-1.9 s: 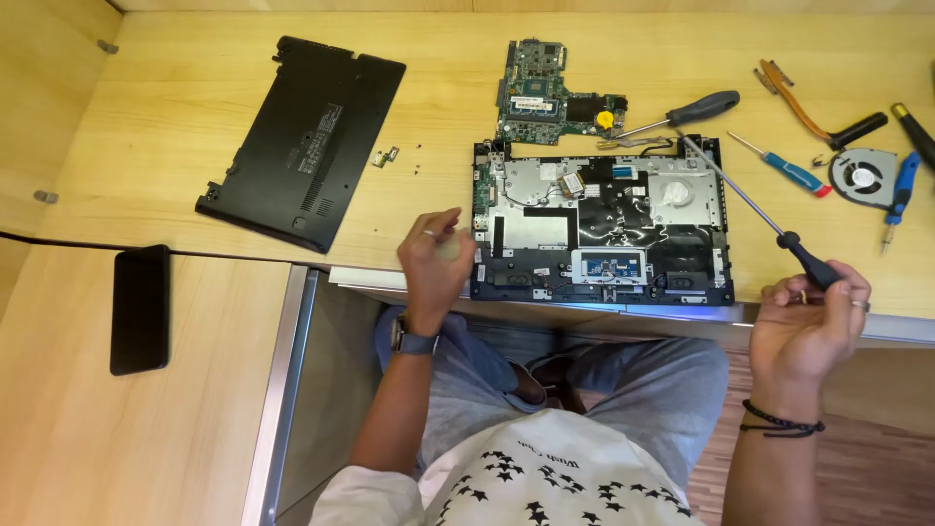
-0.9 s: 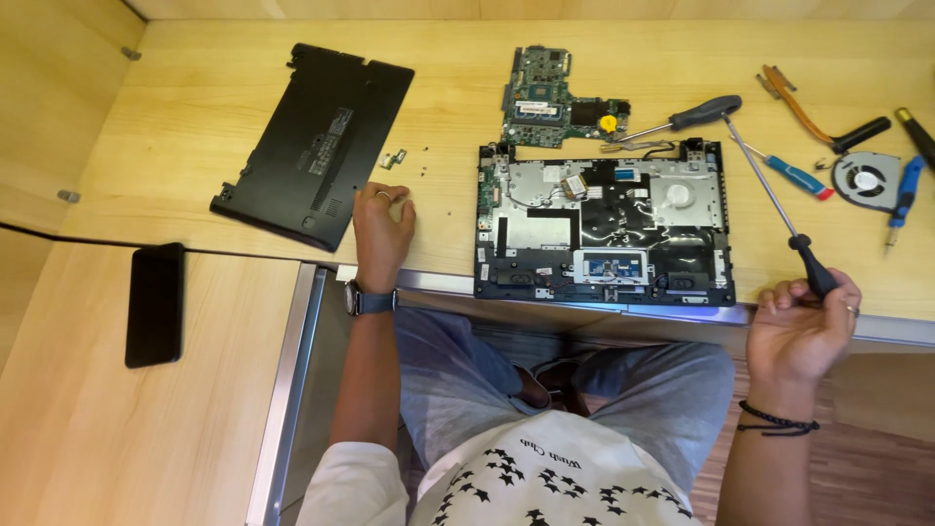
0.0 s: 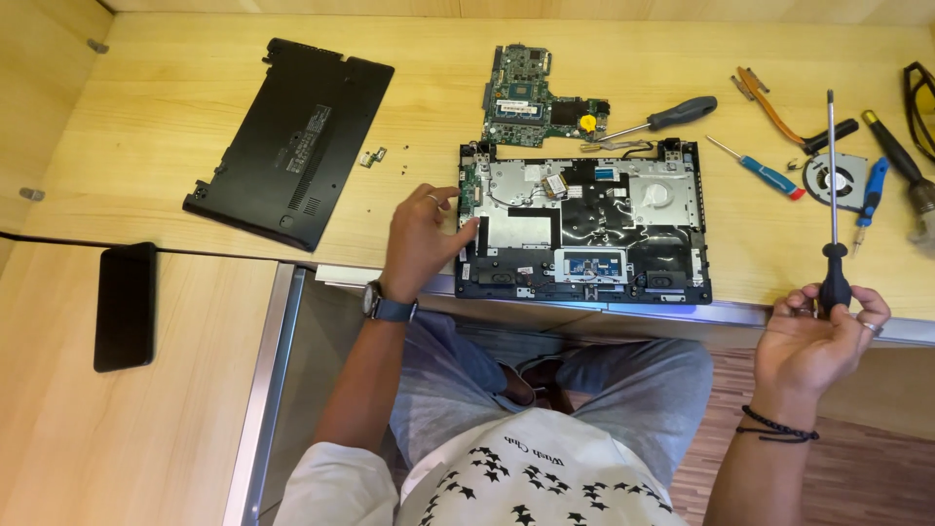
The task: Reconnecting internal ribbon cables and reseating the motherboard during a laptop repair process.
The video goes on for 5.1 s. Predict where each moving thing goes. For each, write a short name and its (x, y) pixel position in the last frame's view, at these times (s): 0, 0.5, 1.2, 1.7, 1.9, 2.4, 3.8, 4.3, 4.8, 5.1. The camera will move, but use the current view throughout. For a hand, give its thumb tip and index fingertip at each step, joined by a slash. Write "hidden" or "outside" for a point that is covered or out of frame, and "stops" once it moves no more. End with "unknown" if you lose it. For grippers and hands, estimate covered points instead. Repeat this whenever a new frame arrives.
long black-handled screwdriver: (834, 245) (808, 240) (798, 242) (799, 234) (757, 213) (719, 190) (717, 179) stops
left hand: (476, 220)/(459, 193) (482, 227)/(464, 200) (473, 218)/(469, 195) (473, 219)/(467, 198) (472, 220)/(466, 198) (409, 206)/(419, 198) (396, 211)/(407, 203) (409, 211)/(421, 209) (418, 211)/(430, 208) (418, 211)/(431, 210)
right hand: (827, 312)/(853, 298) (823, 307)/(845, 296) (817, 310)/(826, 297) (838, 301)/(849, 292) (784, 279)/(798, 266) (756, 245)/(769, 228) (792, 138)/(818, 112) (804, 134)/(807, 133) (823, 105)/(831, 95) (564, 148)/(587, 89)

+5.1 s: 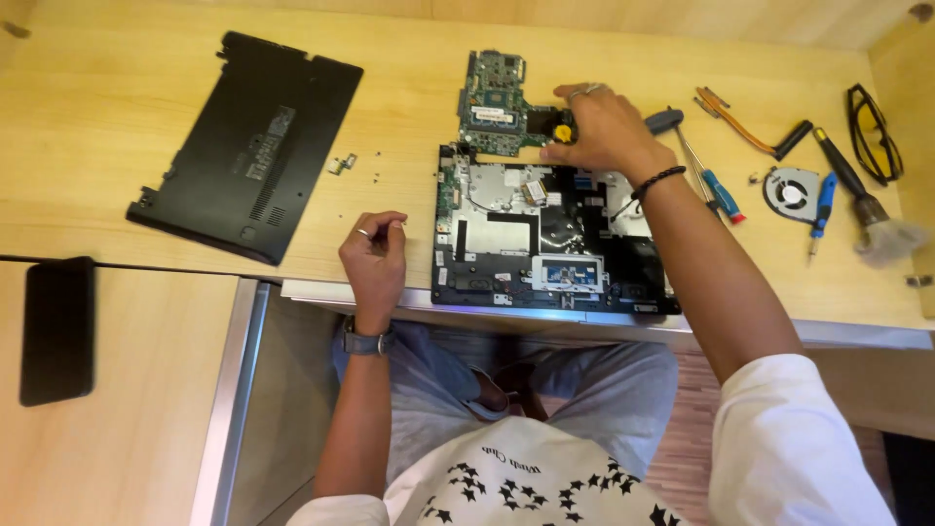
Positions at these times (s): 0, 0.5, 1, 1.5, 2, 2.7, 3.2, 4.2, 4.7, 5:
green laptop motherboard: (507, 111) (514, 87) (591, 50) (636, 215) (609, 237) (587, 238) (583, 235) (581, 226) (584, 213) (583, 218)
ribbon cable with silver connector: (535, 191) (535, 191) (535, 191) (534, 190) (534, 190) (515, 180) stops
left hand: (393, 221)/(407, 220) (390, 221)/(403, 218) (415, 215)/(421, 209) (535, 208)/(531, 180) (533, 205)/(527, 186) (522, 203)/(509, 173) stops
right hand: (540, 157)/(562, 98) (537, 139)/(543, 75) (622, 113)/(624, 41) (677, 265)/(660, 205) (656, 279)/(632, 227) (630, 285)/(616, 229) (626, 282)/(614, 227) (619, 271)/(613, 217) (624, 260)/(619, 207) (622, 259)/(617, 208)

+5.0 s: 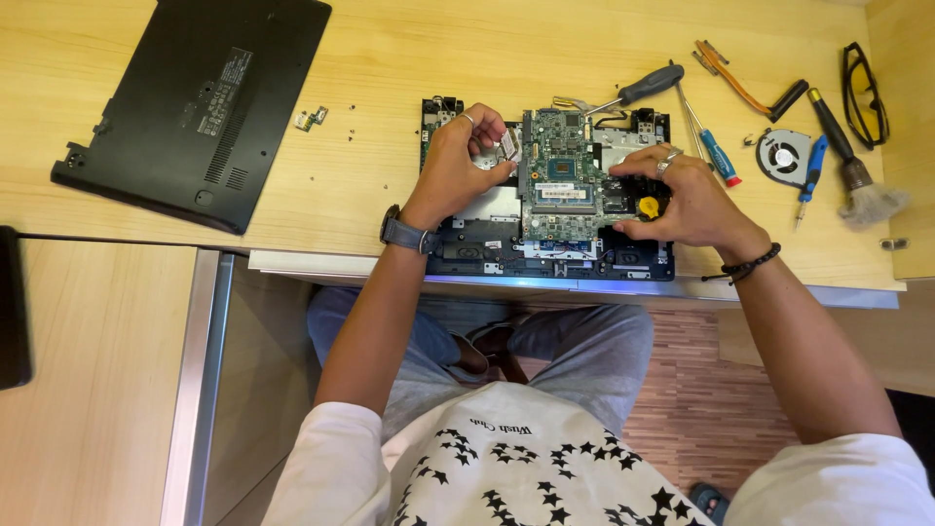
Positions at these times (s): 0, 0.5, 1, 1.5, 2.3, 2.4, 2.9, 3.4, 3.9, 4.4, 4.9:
green laptop motherboard: (576, 184) (601, 149) (588, 184) (583, 186) (582, 187) (579, 192) (580, 190) (588, 179) (597, 201) (640, 149) (657, 166)
left hand: (509, 171)/(501, 138) (510, 170)/(502, 137) (513, 163)/(502, 138) (512, 164)/(502, 138) (513, 165)/(505, 136) (514, 165)/(504, 138) (513, 165)/(504, 138) (512, 166)/(514, 105) (510, 153)/(522, 110) (533, 128)/(537, 102) (536, 175)/(557, 162)
right hand: (616, 228)/(613, 174) (642, 203)/(644, 147) (628, 228)/(623, 174) (624, 226)/(619, 173) (623, 228)/(617, 175) (620, 235)/(613, 179) (618, 234)/(621, 174) (626, 226)/(630, 154) (645, 245)/(637, 182) (756, 122)/(804, 44) (714, 164)/(714, 140)

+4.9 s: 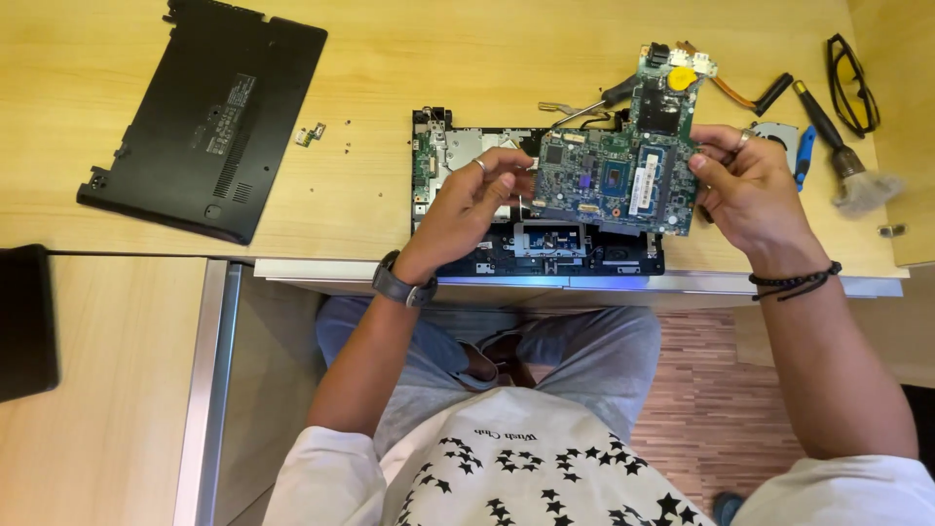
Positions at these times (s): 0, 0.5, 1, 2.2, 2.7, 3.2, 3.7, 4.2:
green laptop motherboard: (631, 164) (634, 168) (626, 155) (618, 170) (614, 134) (554, 171) (567, 194) (559, 202)
ribbon cable with silver connector: (506, 152) (507, 153) (504, 164) (507, 163) (502, 162) (480, 165) (505, 176) (500, 180)
left hand: (511, 177)/(533, 164) (500, 179)/(498, 144) (506, 173)/(512, 165) (498, 177)/(513, 151) (495, 183)/(502, 151) (484, 182)/(492, 164) (517, 211)/(524, 152) (513, 227)/(524, 174)
right hand: (692, 160)/(690, 137) (693, 157)/(686, 135) (680, 143)/(673, 126) (676, 141)/(663, 123) (660, 181)/(669, 161) (562, 225)/(590, 226) (588, 252)/(599, 237) (653, 262)/(682, 232)

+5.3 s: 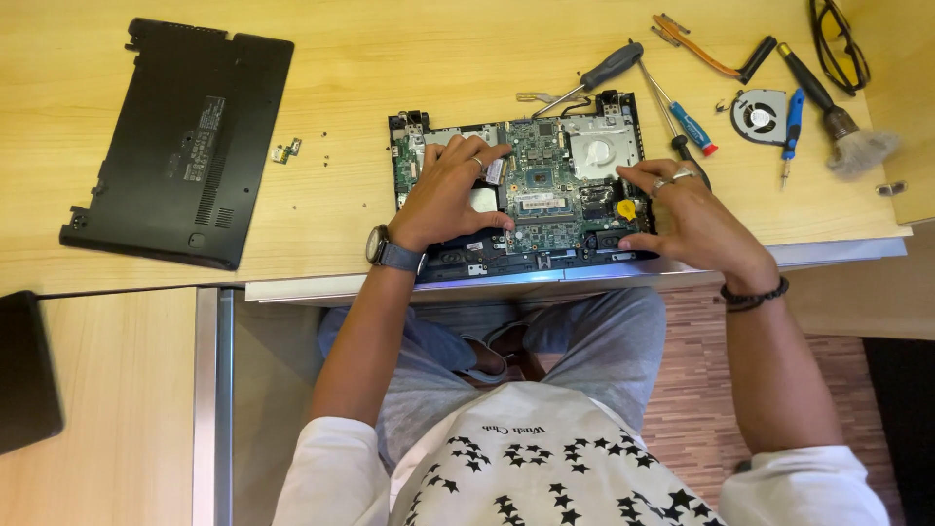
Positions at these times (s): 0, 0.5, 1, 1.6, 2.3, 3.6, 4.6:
left hand: (511, 232)/(509, 152) (513, 228)/(509, 151) (504, 224)/(509, 151) (503, 226)/(508, 158) (499, 227)/(507, 160) (510, 227)/(510, 162) (508, 223)/(503, 170)
right hand: (622, 248)/(619, 174) (626, 224)/(617, 160) (620, 230)/(610, 172) (623, 232)/(611, 174) (616, 239)/(603, 177) (623, 220)/(606, 165) (638, 224)/(610, 169)

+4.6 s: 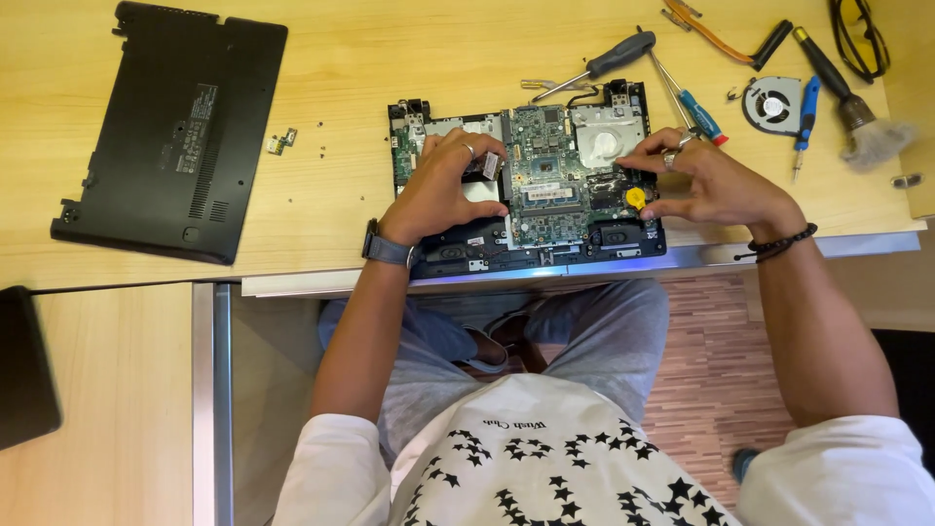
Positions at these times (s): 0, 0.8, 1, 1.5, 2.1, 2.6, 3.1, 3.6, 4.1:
left hand: (509, 217)/(505, 162) (510, 214)/(506, 164) (509, 213)/(507, 163) (508, 214)/(506, 162) (512, 215)/(513, 166) (518, 220)/(520, 177) (516, 229)/(516, 179) (519, 236)/(519, 183) (521, 238)/(521, 178)
right hand: (644, 218)/(615, 161) (641, 214)/(669, 193) (640, 219)/(615, 173) (642, 224)/(612, 165) (648, 227)/(617, 169) (651, 229)/(622, 172) stops

